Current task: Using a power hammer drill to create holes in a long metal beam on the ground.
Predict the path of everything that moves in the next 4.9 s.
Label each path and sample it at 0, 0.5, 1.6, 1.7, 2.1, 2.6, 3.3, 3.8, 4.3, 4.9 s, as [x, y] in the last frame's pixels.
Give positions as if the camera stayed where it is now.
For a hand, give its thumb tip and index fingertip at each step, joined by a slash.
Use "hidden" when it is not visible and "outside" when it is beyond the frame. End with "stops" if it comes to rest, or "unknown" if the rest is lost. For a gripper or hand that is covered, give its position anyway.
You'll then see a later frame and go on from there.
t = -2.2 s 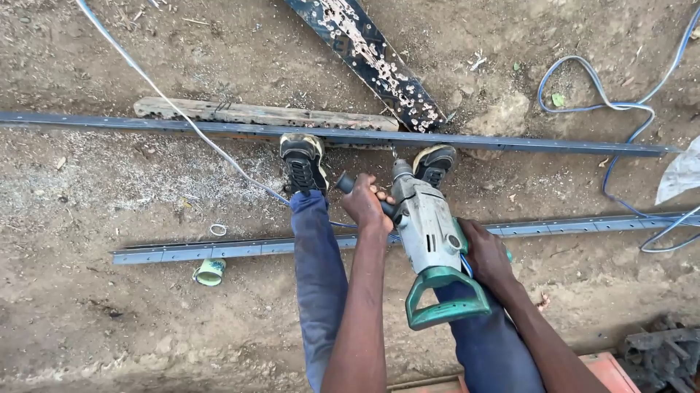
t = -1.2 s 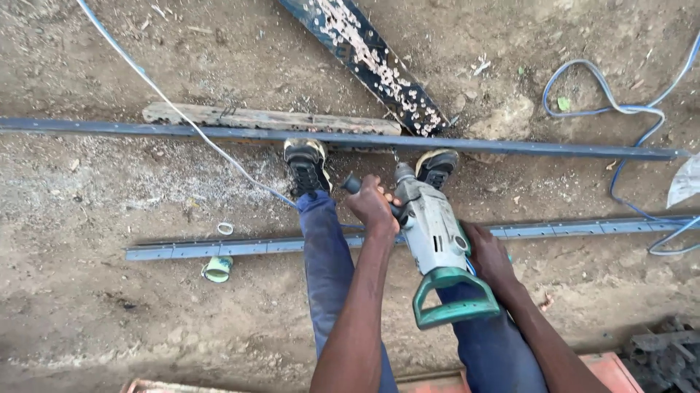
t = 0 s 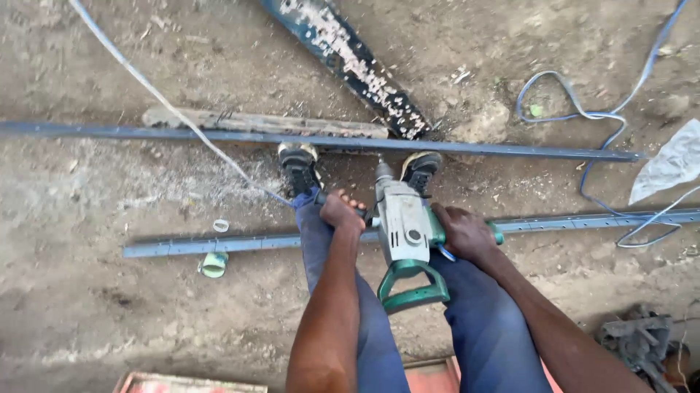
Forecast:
right hand: [435, 242]/[433, 206] [439, 239]/[434, 203] [445, 236]/[433, 203] [444, 232]/[436, 201] [445, 235]/[437, 202] [450, 233]/[438, 201] [448, 232]/[440, 200] [448, 234]/[435, 199] [456, 233]/[440, 202] [446, 240]/[431, 207]

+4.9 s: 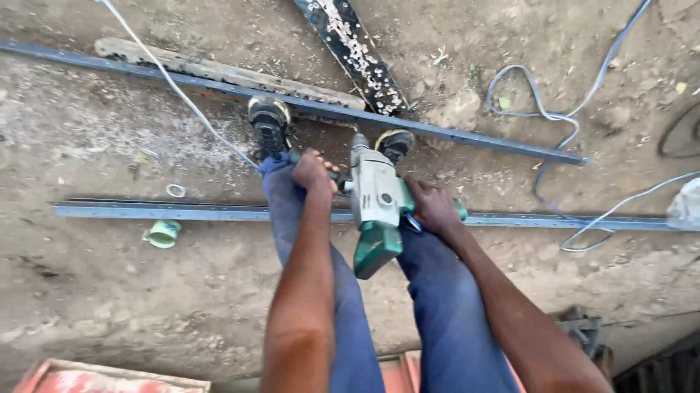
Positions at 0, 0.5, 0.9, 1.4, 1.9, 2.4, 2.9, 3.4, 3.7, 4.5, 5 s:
left hand: [316, 151]/[319, 153] [329, 155]/[328, 157] [327, 152]/[326, 154] [318, 153]/[318, 155] [319, 174]/[323, 176] [321, 160]/[324, 163] [314, 151]/[317, 155] [308, 151]/[311, 153] [308, 153]/[308, 155] [310, 155]/[308, 158] [303, 152]/[304, 154]
right hand: [416, 212]/[405, 178] [401, 216]/[411, 185] [404, 210]/[412, 182] [407, 209]/[408, 178] [424, 192]/[412, 162] [421, 209]/[410, 177] [402, 212]/[401, 181] [407, 206]/[398, 175] [403, 209]/[395, 177] [407, 209]/[396, 178] [405, 197]/[400, 172]

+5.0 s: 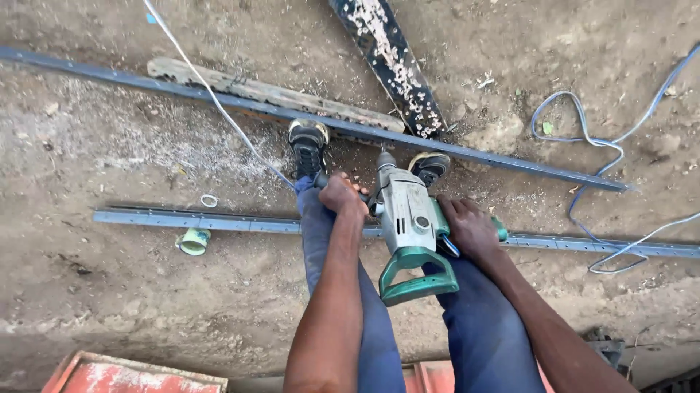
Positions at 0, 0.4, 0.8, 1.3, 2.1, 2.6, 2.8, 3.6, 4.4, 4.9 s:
grey and green power drill: [409, 216] [415, 214] [416, 213] [415, 213] [412, 215] [416, 212] [413, 211] [411, 209] [412, 237] [383, 225]
left hand: [344, 176]/[344, 177] [344, 179]/[347, 179] [337, 180]/[343, 179] [326, 187]/[338, 184] [345, 181]/[345, 182] [369, 202]/[368, 200] [339, 212]/[346, 189] [328, 206]/[347, 195] [355, 186]/[353, 192] [316, 181]/[316, 190]
right hand: [444, 226]/[440, 199] [445, 225]/[445, 194] [448, 231]/[446, 193] [453, 227]/[448, 189] [456, 226]/[447, 191] [455, 224]/[449, 194] [460, 221]/[447, 189] [460, 214]/[446, 189] [438, 259]/[440, 221] [411, 240]/[409, 206]

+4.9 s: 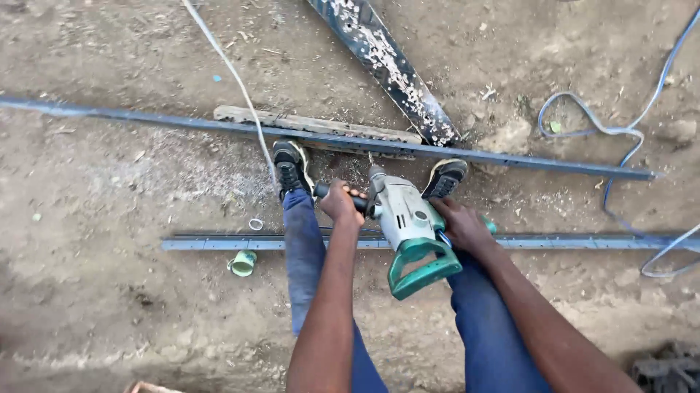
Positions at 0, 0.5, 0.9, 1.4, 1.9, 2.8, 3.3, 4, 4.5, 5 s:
grey and green power drill: [407, 215] [385, 212] [389, 210] [378, 216] [384, 206] [372, 214] [379, 207] [373, 204] [377, 200] [371, 204]
left hand: [345, 181]/[346, 188] [328, 177]/[325, 184] [331, 177]/[330, 182] [323, 185]/[325, 186] [320, 187]/[325, 187] [321, 183]/[317, 189] [321, 180]/[324, 177] [317, 171]/[314, 176] [319, 171]/[314, 175] [315, 177]/[311, 183]
right hand: [435, 229]/[429, 200] [417, 224]/[410, 196] [421, 220]/[414, 195] [422, 213]/[410, 193] [429, 208]/[412, 184] [412, 227]/[402, 194] [420, 211]/[406, 189] [414, 214]/[401, 189] [417, 206]/[407, 182] [407, 207]/[397, 186]

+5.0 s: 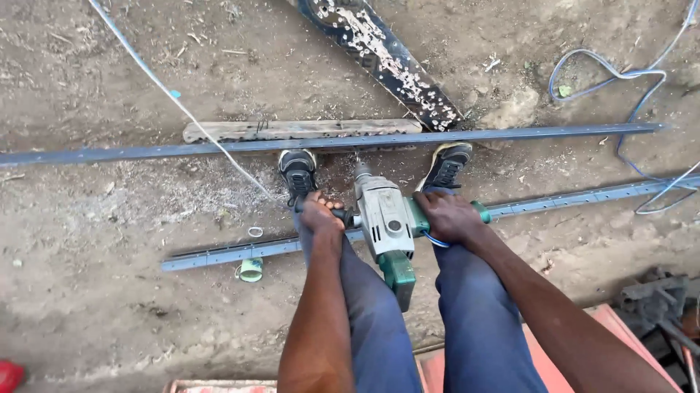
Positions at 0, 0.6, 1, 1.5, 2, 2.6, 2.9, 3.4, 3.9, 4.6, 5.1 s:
grey and green power drill: [386, 221] [388, 216] [390, 211] [394, 224] [391, 229] [388, 223] [387, 217] [387, 203] [385, 214] stops
left hand: [321, 193]/[317, 202] [325, 185]/[321, 192] [320, 185]/[321, 187] [323, 195]/[330, 202] [319, 197]/[315, 201] [319, 190]/[318, 196] [312, 190]/[316, 192] [314, 183]/[316, 185] [310, 191]/[311, 197] [314, 187]/[314, 193] [313, 189]/[312, 192]
right hand: [426, 224]/[413, 199] [432, 220]/[420, 196] [434, 219]/[424, 198] [438, 244]/[425, 210] [428, 237]/[415, 205] [421, 235]/[411, 200] [430, 223]/[413, 190] [427, 210]/[414, 178] [425, 214]/[413, 185] [429, 214]/[414, 185] [430, 219]/[415, 186]

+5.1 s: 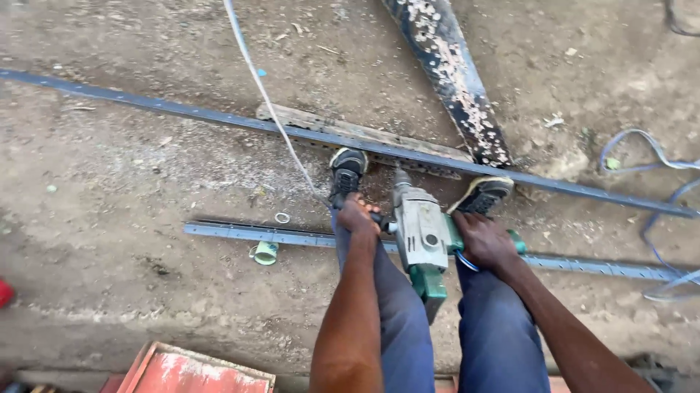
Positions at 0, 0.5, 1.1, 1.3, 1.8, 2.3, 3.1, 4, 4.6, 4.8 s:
grey and green power drill: [422, 233] [423, 233] [420, 232] [416, 232] [419, 231] [422, 231] [421, 229] [425, 229] [431, 217] [425, 221]
left hand: [357, 196]/[356, 199] [355, 195]/[358, 199] [352, 194]/[352, 202] [360, 198]/[358, 205] [356, 193]/[355, 201] [351, 197]/[357, 194] [346, 206]/[347, 198] [359, 186]/[359, 189] [359, 188]/[361, 190] [357, 197]/[361, 199]
right hand: [463, 249]/[454, 216] [468, 244]/[457, 214] [461, 242]/[451, 212] [459, 241]/[453, 213] [463, 244]/[455, 213] [461, 244]/[454, 213] [464, 239]/[459, 210] [468, 242]/[456, 213] [470, 233]/[459, 210] [472, 224]/[458, 203]

